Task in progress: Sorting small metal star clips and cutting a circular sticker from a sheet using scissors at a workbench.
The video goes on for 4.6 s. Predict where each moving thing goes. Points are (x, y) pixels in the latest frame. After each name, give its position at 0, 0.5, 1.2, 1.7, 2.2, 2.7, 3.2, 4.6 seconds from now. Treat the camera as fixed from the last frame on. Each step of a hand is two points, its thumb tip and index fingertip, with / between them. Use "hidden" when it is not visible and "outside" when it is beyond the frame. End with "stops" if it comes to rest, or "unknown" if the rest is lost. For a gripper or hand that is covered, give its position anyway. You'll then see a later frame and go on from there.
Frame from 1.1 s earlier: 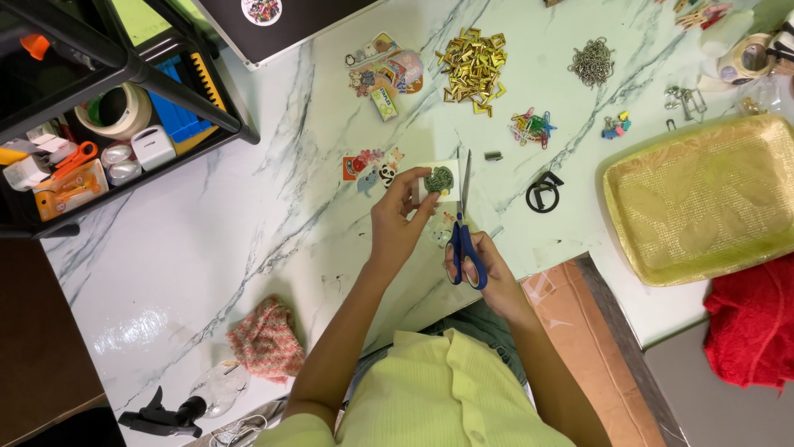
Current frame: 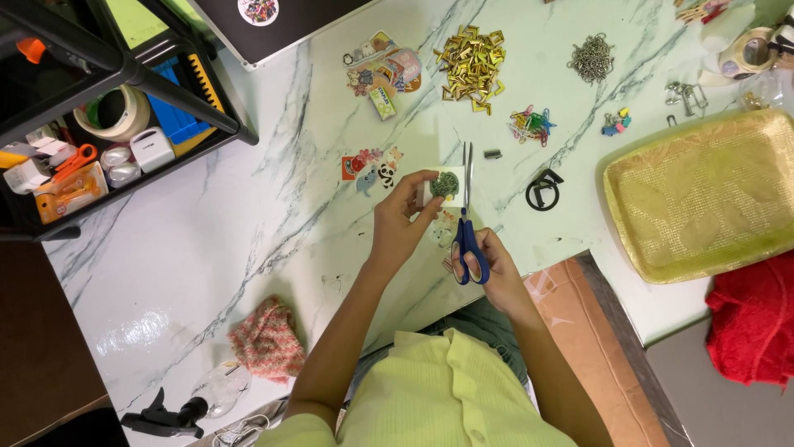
blue-handled scissors: (465, 223) (466, 223) (460, 227) (455, 230) stops
white sheet with round green sticker: (444, 185) (442, 184) (431, 180) (419, 189) (426, 189) stops
left hand: (439, 200)/(435, 174) (438, 198)/(432, 174) (422, 187)/(419, 179) (422, 189)/(416, 177) (426, 188)/(410, 177) stops
right hand: (466, 253)/(473, 254) (470, 254)/(460, 250) (464, 258)/(457, 254) (460, 262)/(453, 252) (457, 266)/(448, 251) (459, 264)/(450, 252) (455, 265)/(450, 255) (450, 263)/(461, 262)

